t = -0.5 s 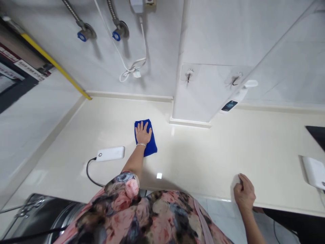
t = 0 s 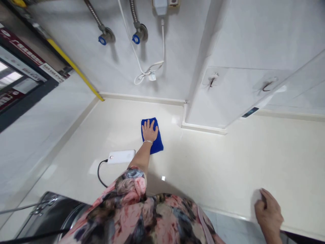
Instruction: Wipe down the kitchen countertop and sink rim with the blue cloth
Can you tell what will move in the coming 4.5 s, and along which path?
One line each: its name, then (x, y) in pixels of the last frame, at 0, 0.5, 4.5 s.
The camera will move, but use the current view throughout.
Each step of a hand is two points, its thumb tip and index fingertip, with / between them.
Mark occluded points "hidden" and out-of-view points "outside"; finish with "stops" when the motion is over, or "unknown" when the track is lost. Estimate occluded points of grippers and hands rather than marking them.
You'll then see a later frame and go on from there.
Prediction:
blue cloth: (152, 136) (149, 133) (72, 182)
left hand: (156, 127)/(153, 121) (153, 125)/(150, 119) (68, 170)/(60, 172)
right hand: (260, 199)/(260, 188) (235, 191)/(239, 184) unknown

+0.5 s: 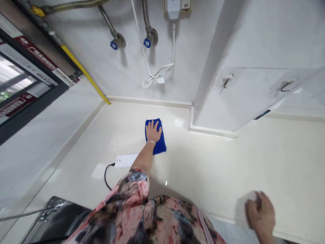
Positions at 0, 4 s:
blue cloth: (155, 136) (78, 187)
left hand: (160, 128)/(157, 122) (75, 174)/(67, 176)

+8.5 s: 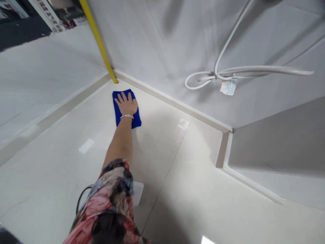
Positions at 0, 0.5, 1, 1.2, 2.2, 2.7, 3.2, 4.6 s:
blue cloth: (126, 109) (152, 117) (184, 133) (197, 141) (192, 173) (191, 208) (193, 215) (188, 167)
left hand: (135, 100)/(128, 93) (164, 111)/(162, 103) (199, 132)/(200, 122) (214, 142)/(216, 133) (210, 174)/(212, 160) (211, 209)/(216, 192) (214, 213)/(217, 195) (205, 164)/(200, 149)

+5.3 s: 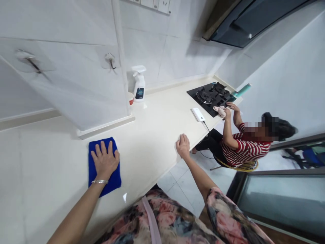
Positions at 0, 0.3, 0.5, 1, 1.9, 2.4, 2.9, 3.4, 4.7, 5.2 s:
blue cloth: (105, 167) (120, 163) (130, 161) (131, 149) (97, 168) (90, 172) (117, 163) (126, 144) (115, 175) (115, 173)
left hand: (115, 151)/(109, 142) (132, 150)/(129, 140) (143, 152)/(143, 141) (144, 142)/(146, 134) (109, 152)/(105, 144) (101, 153)/(94, 147) (129, 148)/(126, 139) (138, 135)/(137, 127) (122, 159)/(119, 150) (122, 157)/(119, 147)

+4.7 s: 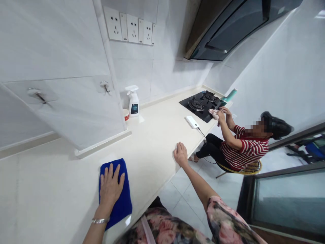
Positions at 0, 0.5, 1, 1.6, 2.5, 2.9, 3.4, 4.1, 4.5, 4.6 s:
blue cloth: (115, 193) (115, 190) (119, 180) (129, 159) (119, 186) (121, 197) (138, 179) (153, 162) (153, 154) (151, 152)
left hand: (122, 175)/(118, 166) (121, 173)/(118, 163) (125, 165)/(122, 156) (135, 149)/(133, 141) (127, 172)/(125, 161) (132, 183)/(133, 169) (151, 168)/(153, 157) (163, 155)/(165, 146) (161, 148)/(163, 140) (160, 146)/(162, 139)

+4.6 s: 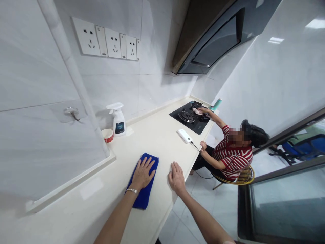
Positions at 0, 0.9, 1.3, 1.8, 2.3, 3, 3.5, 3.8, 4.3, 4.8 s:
blue cloth: (143, 180) (134, 160) (130, 155) (134, 168) (149, 194) (150, 197) (152, 196) (141, 214) (92, 242) outside
left hand: (153, 170)/(154, 161) (143, 151)/(141, 144) (137, 145)/(132, 140) (142, 157)/(138, 149) (158, 183)/(155, 171) (153, 202)/(154, 187) outside outside outside outside
right hand: (171, 172)/(171, 164) (172, 174)/(172, 165) (172, 173)/(171, 164) (171, 173)/(171, 163) (171, 173)/(171, 165) (169, 177)/(168, 167) (146, 194)/(146, 180) (133, 213)/(132, 194) outside/(63, 240) outside

